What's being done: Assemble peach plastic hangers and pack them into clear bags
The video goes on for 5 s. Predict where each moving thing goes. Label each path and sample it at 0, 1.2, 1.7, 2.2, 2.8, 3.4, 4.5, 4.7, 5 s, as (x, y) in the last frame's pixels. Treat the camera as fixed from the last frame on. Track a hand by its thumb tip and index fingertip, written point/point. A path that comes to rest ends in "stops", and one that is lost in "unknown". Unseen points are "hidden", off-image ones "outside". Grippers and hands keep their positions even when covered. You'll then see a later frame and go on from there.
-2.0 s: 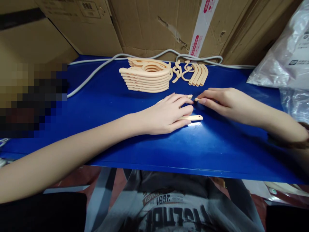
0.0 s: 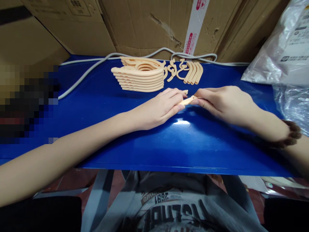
peach folding hanger: (182, 102) (183, 104) (185, 106) (175, 119) (174, 118) (174, 115) (175, 111) (178, 109) (180, 107)
small peach hanger end piece: (199, 98) (204, 101) (206, 104) (207, 119) (198, 115) (183, 118) (184, 109) (184, 107) (187, 96)
left hand: (185, 106)/(190, 102) (184, 106)/(189, 106) (185, 110)/(183, 114) (176, 110)/(180, 108) (179, 106)/(183, 101) (177, 106)/(181, 101) (178, 105)/(179, 102) (170, 101)/(180, 102) (165, 100)/(180, 99)
right hand: (191, 100)/(199, 106) (189, 104)/(188, 104) (188, 108)/(193, 110) (189, 138)/(203, 130) (184, 129)/(190, 114) (184, 126)/(179, 123) (190, 111)/(182, 112) (193, 105)/(186, 107) (194, 99)/(189, 97)

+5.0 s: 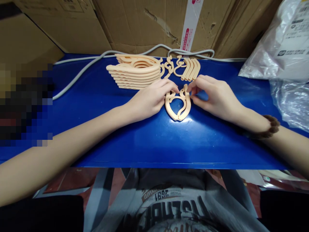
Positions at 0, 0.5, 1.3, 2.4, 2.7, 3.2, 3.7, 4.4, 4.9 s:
peach folding hanger: (178, 104) (180, 103) (185, 80) (183, 81) (183, 81) (181, 80) (137, 13) (133, 58) (135, 60)
small peach hanger end piece: (184, 93) (172, 97) (173, 75) (174, 76) (173, 76) (172, 76) (116, 9) hidden hidden
left hand: (163, 97)/(177, 96) (178, 115)/(185, 86) (179, 97)/(190, 61) (181, 100)/(187, 68) (179, 99)/(187, 68) (177, 98)/(188, 68) (129, 45)/outside (122, 72)/(130, 48) (126, 76)/(132, 51)
right hand: (192, 96)/(186, 94) (180, 107)/(175, 101) (195, 75)/(203, 89) (197, 76)/(200, 89) (196, 76)/(199, 91) (195, 77)/(197, 91) (184, 106)/(181, 96) (183, 109)/(180, 99) (183, 109)/(179, 98)

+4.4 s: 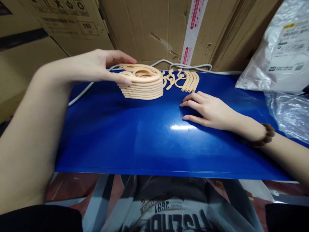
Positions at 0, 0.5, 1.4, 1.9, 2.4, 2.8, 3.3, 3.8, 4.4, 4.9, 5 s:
left hand: (128, 84)/(136, 63) (131, 87)/(137, 66) (131, 87)/(131, 68) (132, 88)/(131, 64) (140, 70)/(132, 43) (179, 119)/(186, 100) (179, 121)/(178, 103) stops
right hand: (183, 118)/(180, 108) (183, 118)/(180, 107) (183, 118)/(180, 107) (183, 118)/(181, 107) (183, 118)/(180, 108) (183, 119)/(181, 106) (183, 107)/(179, 100) (170, 80)/(166, 80) (151, 78)/(150, 79) unknown

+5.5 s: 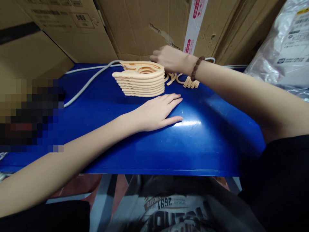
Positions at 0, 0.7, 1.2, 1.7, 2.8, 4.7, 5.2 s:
small peach hanger end piece: hidden (194, 98) (186, 103) (184, 101) (178, 99) stops
peach hanger hook: (179, 78) (179, 78) (179, 78) (178, 78) (178, 108) (175, 124) (192, 78)
curved peach hanger arm: (197, 77) (197, 77) (197, 77) (197, 77) (197, 77) (180, 117) (176, 123)
curved peach hanger arm: (200, 77) (200, 77) (200, 77) (200, 77) (200, 77) (187, 119) (191, 125)
right hand: (158, 77)/(152, 68) (191, 102)/(190, 102) (188, 96)/(190, 95) (173, 81)/(184, 78) (184, 113)/(182, 113) (185, 127)/(183, 130) (193, 89)/(193, 91)

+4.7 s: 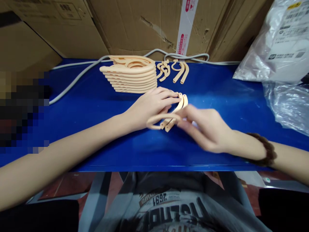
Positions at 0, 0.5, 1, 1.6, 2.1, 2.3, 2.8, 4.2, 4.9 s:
peach hanger hook: (163, 118) (184, 72) (196, 74) (196, 76) (200, 77) (198, 78) (196, 79) (196, 78) (191, 83)
curved peach hanger arm: (174, 113) (169, 120) (162, 129) (158, 124) (166, 109) (166, 109) (163, 103) (157, 96) (155, 98)
curved peach hanger arm: (179, 114) (181, 120) stops
left hand: (170, 107)/(181, 103) (171, 107)/(181, 107) (177, 113)/(176, 108) (174, 118)/(169, 116) (168, 110)/(170, 106) (172, 106)/(172, 105) (174, 102)/(174, 97) (173, 99)/(179, 91) (175, 105)/(186, 95)
right hand: (175, 122)/(174, 125) (185, 84)/(186, 86) (184, 91)/(192, 85) (182, 91)/(194, 83) (185, 89)/(198, 84) (185, 90)/(197, 84) (185, 92)/(184, 72) (185, 89)/(185, 74) (183, 96)/(181, 84)

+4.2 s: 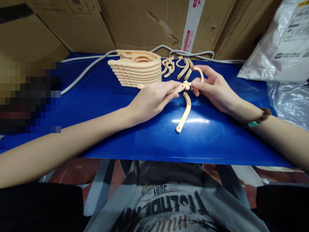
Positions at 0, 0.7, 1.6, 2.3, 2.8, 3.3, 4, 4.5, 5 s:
peach hanger hook: (200, 74) (196, 79) (196, 81) (196, 81) (196, 87) (198, 92) (199, 96) (201, 83) (190, 72)
curved peach hanger arm: (162, 92) (159, 93) (156, 92) (155, 91) (152, 91) (155, 91) (157, 93) (154, 99) (161, 107)
curved peach hanger arm: (185, 114) (185, 114) (185, 114) (185, 114) (185, 114) (185, 114) (185, 114) (185, 114) (195, 111)
left hand: (177, 94)/(183, 87) (179, 100)/(190, 91) (174, 99)/(191, 91) (172, 98)/(185, 88) (168, 93)/(177, 84) (171, 96)/(181, 90) (174, 103)/(187, 97) (175, 103)/(179, 100) (180, 98)/(174, 99)
right hand: (189, 84)/(190, 70) (188, 91)/(186, 80) (187, 93)/(185, 82) (187, 92)/(186, 79) (190, 90)/(190, 81) (194, 94)/(197, 86) (193, 97)/(196, 91) (188, 90)/(187, 78) (188, 106)/(182, 92)

